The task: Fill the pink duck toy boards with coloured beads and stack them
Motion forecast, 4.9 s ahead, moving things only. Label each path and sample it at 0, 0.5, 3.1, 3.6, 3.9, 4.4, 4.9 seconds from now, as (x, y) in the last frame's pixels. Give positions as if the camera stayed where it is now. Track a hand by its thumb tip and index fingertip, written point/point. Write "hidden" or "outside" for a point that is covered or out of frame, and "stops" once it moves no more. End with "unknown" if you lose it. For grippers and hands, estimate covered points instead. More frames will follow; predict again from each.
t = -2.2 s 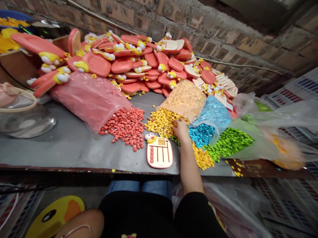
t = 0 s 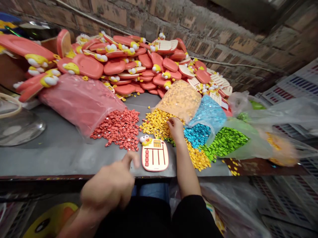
yellow bead: hidden (167, 120) (153, 164) stops
left hand: (135, 177)/(138, 183) (147, 149)/(154, 140) unknown
right hand: (168, 121)/(167, 121) (169, 122)/(166, 121) (164, 136)/(164, 136) (163, 136)/(163, 136) (165, 135)/(163, 135) (165, 141)/(166, 143) (164, 145)/(163, 149)

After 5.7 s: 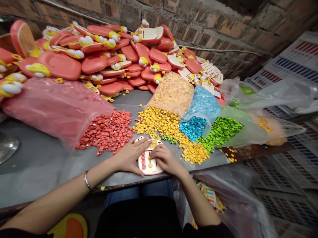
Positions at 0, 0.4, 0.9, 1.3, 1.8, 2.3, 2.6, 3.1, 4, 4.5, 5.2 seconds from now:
yellow bead: hidden hidden hidden (167, 138) (159, 142) (155, 148) (150, 155) (150, 161) stops
yellow bead: hidden hidden hidden hidden hidden hidden hidden hidden (160, 149) (149, 153) (150, 157)
left hand: (146, 174)/(153, 144) (145, 178)/(152, 152) (146, 176)/(151, 152) (146, 175)/(152, 149) (146, 174)/(154, 146) (145, 176)/(154, 145) (145, 177)/(155, 146) (145, 179)/(152, 158) (145, 177)/(155, 149) (144, 175)/(154, 146) (145, 178)/(151, 155)
right hand: (156, 158)/(149, 162) (175, 135)/(171, 134) (173, 134)/(171, 134) (169, 138)/(167, 137) (160, 144)/(159, 147) (156, 152)/(153, 149) (150, 157)/(149, 153) (170, 134)/(168, 136) (160, 152)/(159, 149) (151, 153)/(150, 152) (186, 134)/(183, 134)

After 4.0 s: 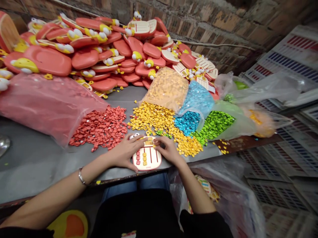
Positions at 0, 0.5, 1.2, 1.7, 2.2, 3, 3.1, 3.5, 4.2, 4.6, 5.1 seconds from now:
yellow bead: (154, 143) (144, 147) (145, 151) stops
blue bead: hidden hidden hidden (153, 138) (150, 147) (153, 162) stops
blue bead: hidden hidden hidden hidden hidden (171, 127) (156, 136) (154, 142) (152, 158) stops
blue bead: hidden hidden hidden hidden hidden hidden hidden hidden (180, 126) (166, 131) (156, 144)
left hand: (140, 170)/(150, 143) (139, 168)/(149, 140) (140, 171)/(146, 149) (140, 170)/(147, 149) (140, 170)/(148, 149) (141, 171)/(147, 149) (141, 171)/(147, 150) (141, 170)/(148, 148) stops
right hand: (155, 146)/(153, 143) (146, 148)/(145, 146) (180, 129)/(177, 129) (154, 138)/(152, 141) (151, 148)/(149, 149) (170, 128)/(168, 127) (158, 136)/(156, 136) (155, 144)/(154, 145) (178, 127)/(176, 127) (167, 132)/(165, 131) (155, 145)/(154, 148)

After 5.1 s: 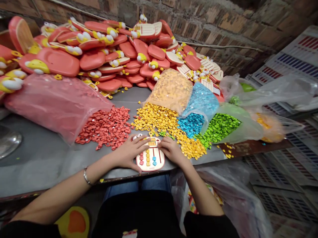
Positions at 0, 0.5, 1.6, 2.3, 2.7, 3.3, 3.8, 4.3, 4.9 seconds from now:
blue bead: (158, 145) (155, 148) (154, 155) stops
blue bead: hidden hidden (164, 138) (153, 150) stops
green bead: hidden hidden hidden hidden hidden hidden (174, 139) (155, 136) (155, 152)
green bead: hidden hidden hidden hidden hidden hidden (177, 141) (170, 140) (162, 138)
right hand: (158, 146)/(157, 149) (156, 148)/(153, 147) (163, 138)/(162, 137) (155, 150)/(152, 148) (190, 138)/(188, 137) (210, 133)/(210, 131) (178, 136)/(173, 133) (157, 140)/(154, 138) (163, 140)/(159, 134)

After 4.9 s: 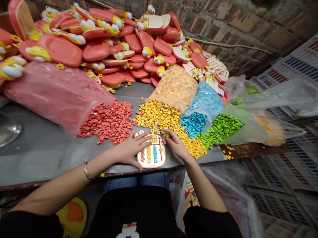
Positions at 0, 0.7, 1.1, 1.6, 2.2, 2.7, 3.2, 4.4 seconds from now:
green bead: (167, 136) (160, 136) (165, 135) (159, 137) (158, 146) stops
green bead: hidden hidden hidden hidden (166, 134) (159, 136) (160, 146) (160, 151)
right hand: (165, 138)/(161, 131) (163, 134)/(164, 132) (168, 133)/(164, 132) (160, 138)/(159, 141) (166, 136)/(168, 131) (159, 135)/(161, 136) (158, 139)/(158, 141) (161, 147)/(154, 142)

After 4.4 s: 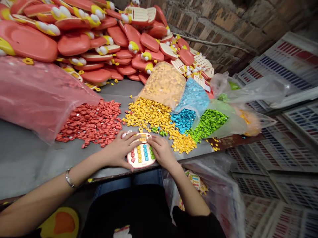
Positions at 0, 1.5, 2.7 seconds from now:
right hand: (152, 145)/(145, 141) (163, 145)/(160, 146) (147, 138)/(149, 139)

